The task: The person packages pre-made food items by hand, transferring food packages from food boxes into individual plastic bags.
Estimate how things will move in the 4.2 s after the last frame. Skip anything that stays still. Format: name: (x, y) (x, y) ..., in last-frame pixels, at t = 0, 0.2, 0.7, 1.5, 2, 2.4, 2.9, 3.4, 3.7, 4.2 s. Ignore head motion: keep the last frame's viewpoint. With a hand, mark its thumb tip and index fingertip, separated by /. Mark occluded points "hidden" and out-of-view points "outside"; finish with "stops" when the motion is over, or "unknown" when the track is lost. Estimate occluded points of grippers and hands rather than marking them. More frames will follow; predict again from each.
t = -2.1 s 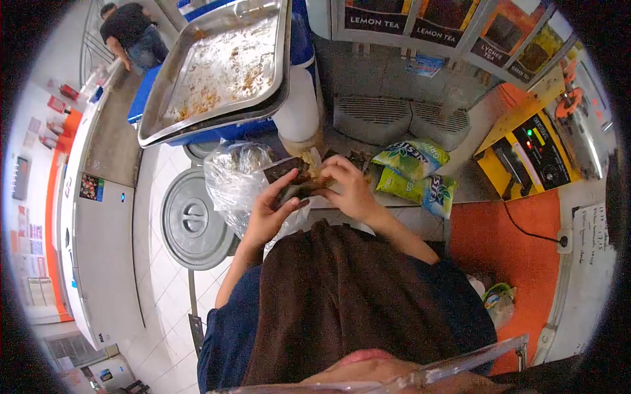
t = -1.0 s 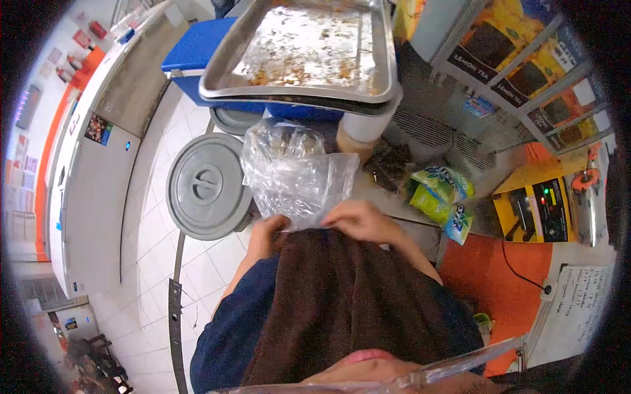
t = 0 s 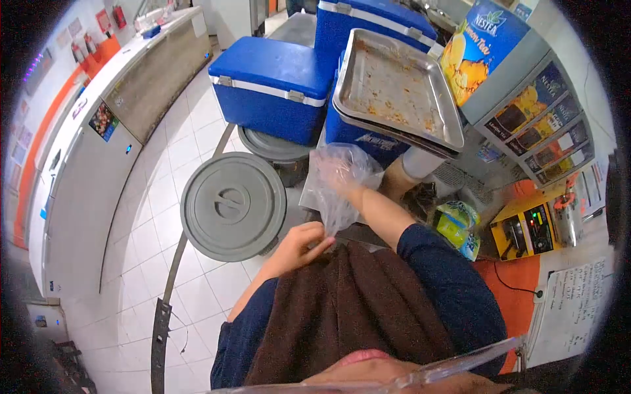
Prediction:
clear plastic bag of sauce packets: (340, 182) (351, 185) (379, 186) (345, 192) (345, 192) (345, 192) (345, 192) (345, 192) (345, 192) (346, 201)
bunch of dark sauce packets: hidden hidden hidden (466, 214) (443, 208) (416, 203) (405, 203) (401, 207) (428, 197) hidden
dark sauce packet: hidden hidden hidden hidden hidden hidden hidden hidden (394, 199) (330, 183)
left hand: (327, 239)/(318, 242) (328, 221)/(308, 174) (349, 178)/(331, 144) (448, 190)/(447, 178) (426, 216)/(422, 210) (405, 207)/(401, 204) (408, 210)/(409, 207) (398, 206)/(397, 203) (395, 187)/(404, 194) (348, 186)/(340, 168)
right hand: (321, 169)/(316, 157) (329, 167)/(327, 160) (359, 165)/(359, 157) (479, 215)/(481, 202) (469, 203)/(468, 197) (439, 208)/(447, 196) (451, 204)/(446, 202) (413, 210)/(422, 197) (440, 200)/(437, 203) (382, 213)/(377, 198)

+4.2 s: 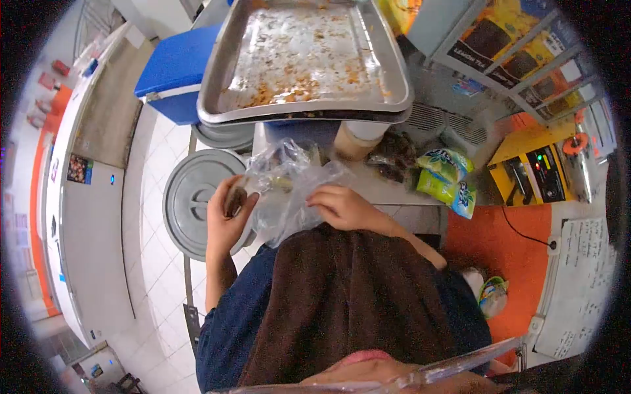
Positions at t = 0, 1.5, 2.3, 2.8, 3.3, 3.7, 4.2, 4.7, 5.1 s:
clear plastic bag of sauce packets: (291, 189) (277, 187) (307, 192) (329, 178) (319, 167) (317, 184) (284, 189) (268, 196) (269, 190)
dark sauce packet: (235, 200) (201, 248) (237, 178) (422, 153) hidden hidden hidden hidden hidden
dark sauce packet: hidden hidden hidden (459, 192) (437, 162) (437, 150) hidden hidden hidden
left hand: (256, 196)/(245, 176) (225, 254)/(210, 237) (255, 189)/(237, 161) (420, 164)/(411, 154) (384, 197)/(392, 177) (305, 192)/(303, 179) (260, 193)/(254, 186) (214, 195)/(203, 194) (206, 206)/(198, 209)
right hand: (321, 205)/(310, 189) (261, 206)/(249, 183) (347, 233)/(343, 225) (468, 189)/(470, 185) (448, 156)/(445, 148) (443, 145)/(454, 140) (280, 202)/(276, 199) (269, 169)/(266, 160) (271, 180)/(275, 170)

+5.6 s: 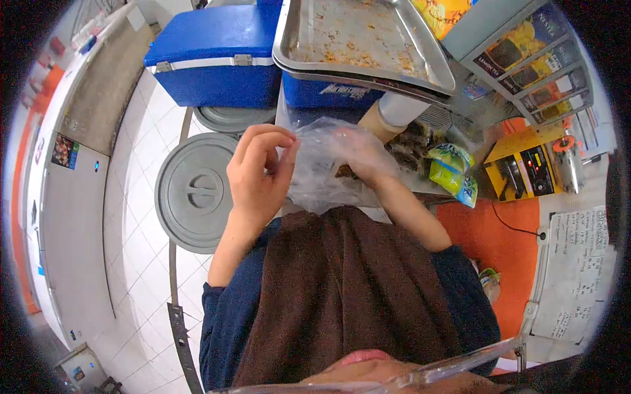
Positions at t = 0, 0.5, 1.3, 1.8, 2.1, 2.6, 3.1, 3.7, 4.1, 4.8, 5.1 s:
clear plastic bag of sauce packets: (330, 165) (355, 168) (362, 172) (342, 162) (319, 159) (317, 165) (317, 160) (327, 167) (326, 168) (339, 166) (346, 168)
dark sauce packet: (347, 171) (384, 163) (435, 131) hidden hidden hidden hidden hidden hidden hidden hidden
dark sauce packet: hidden hidden hidden hidden hidden (315, 163) (321, 167) (328, 172) (317, 179) (466, 187) (424, 134)
left hand: (289, 145)/(285, 141) (303, 146)/(327, 145) (332, 211)/(331, 133) (319, 203)/(315, 139) (303, 193)/(317, 155) (278, 177)/(276, 135) (286, 191)/(308, 162) (281, 167)/(288, 130) (283, 163)/(292, 129) (256, 156)/(261, 122) (280, 155)/(287, 167)
right hand: (332, 146)/(329, 140) (408, 145)/(405, 139) (428, 129)/(443, 127) (340, 181)/(334, 175) (311, 152)/(309, 145) (318, 164)/(305, 157) (307, 152)/(304, 151) (327, 149)/(326, 145) (322, 189)/(322, 166) (479, 166)/(475, 162) (425, 135)/(429, 135)

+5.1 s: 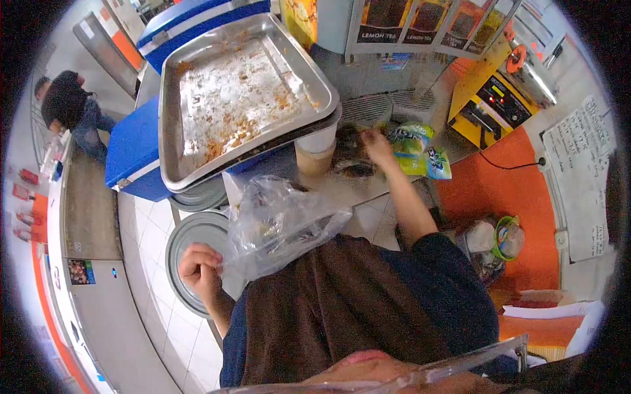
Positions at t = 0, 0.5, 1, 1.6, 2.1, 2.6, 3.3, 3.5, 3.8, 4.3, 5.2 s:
clear plastic bag of sauce packets: (279, 227) (260, 236) (233, 237) (241, 241) (252, 241) (259, 242) (224, 254) (240, 263) (197, 259) (256, 241) (445, 324)
left hand: (207, 255)/(214, 263) (219, 334)/(223, 335) (273, 242)/(237, 231) (219, 248)/(229, 234) (226, 248)/(234, 235) (232, 252)/(242, 234) (236, 249)/(247, 238) (249, 241)/(227, 227) (224, 287)/(203, 256) (286, 279)/(288, 260) (452, 312)/(467, 290)
right hand: (363, 137)/(369, 133) (275, 223)/(254, 202) (242, 306)/(228, 304) (271, 217)/(264, 190) (257, 234)/(253, 195) (267, 191)/(262, 202) (263, 241)/(241, 194) (253, 275)/(226, 239) (217, 271)/(204, 255) (267, 288)/(214, 255) (436, 332)/(457, 321)

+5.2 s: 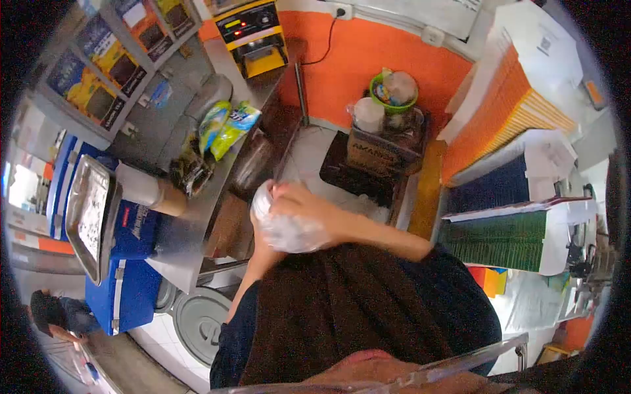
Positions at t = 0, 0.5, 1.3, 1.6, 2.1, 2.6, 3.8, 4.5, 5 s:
clear plastic bag of sauce packets: (286, 222) (293, 242) (199, 250) (170, 263) (157, 266) (157, 260) (255, 194) (416, 119) hidden
left hand: (292, 206)/(279, 176) (290, 235)/(290, 224) (189, 234)/(185, 238) (164, 255)/(161, 253) (149, 261)/(149, 260) (161, 266)/(147, 258) (220, 206)/(217, 184) (308, 111)/(310, 97) (243, 148)/(240, 137)
right hand: (283, 236)/(269, 211) (315, 235)/(297, 218) (202, 235)/(195, 228) (167, 251)/(164, 247) (165, 263)/(156, 258) (169, 261)/(154, 260) (281, 192)/(281, 188) (415, 129)/(410, 132) (284, 141)/(284, 138)

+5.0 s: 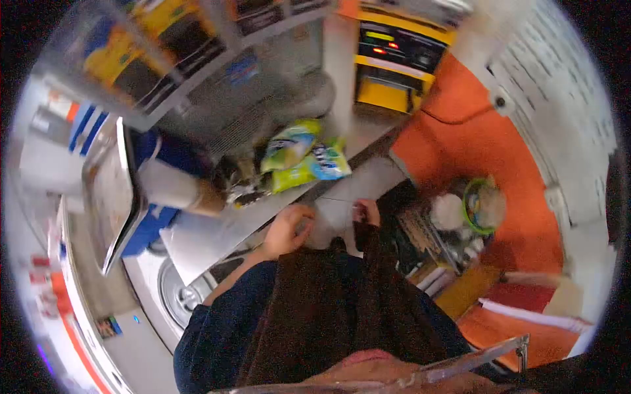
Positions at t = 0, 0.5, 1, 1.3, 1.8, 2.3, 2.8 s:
pile of dark sauce packets: (244, 179) (246, 176) (249, 188) (245, 195) (249, 203) (247, 209) (270, 244)
left hand: (307, 229)/(311, 215) (255, 201)/(230, 163) (247, 210)/(238, 187) (242, 223)/(227, 194) (242, 233)/(227, 204) (241, 225)/(228, 208) (256, 242)/(262, 229)
right hand: (354, 209)/(355, 202) (253, 183)/(239, 143) (255, 192)/(239, 169) (245, 198)/(242, 166) (233, 219)/(244, 183) (232, 218)/(244, 198) (263, 243)/(270, 230)

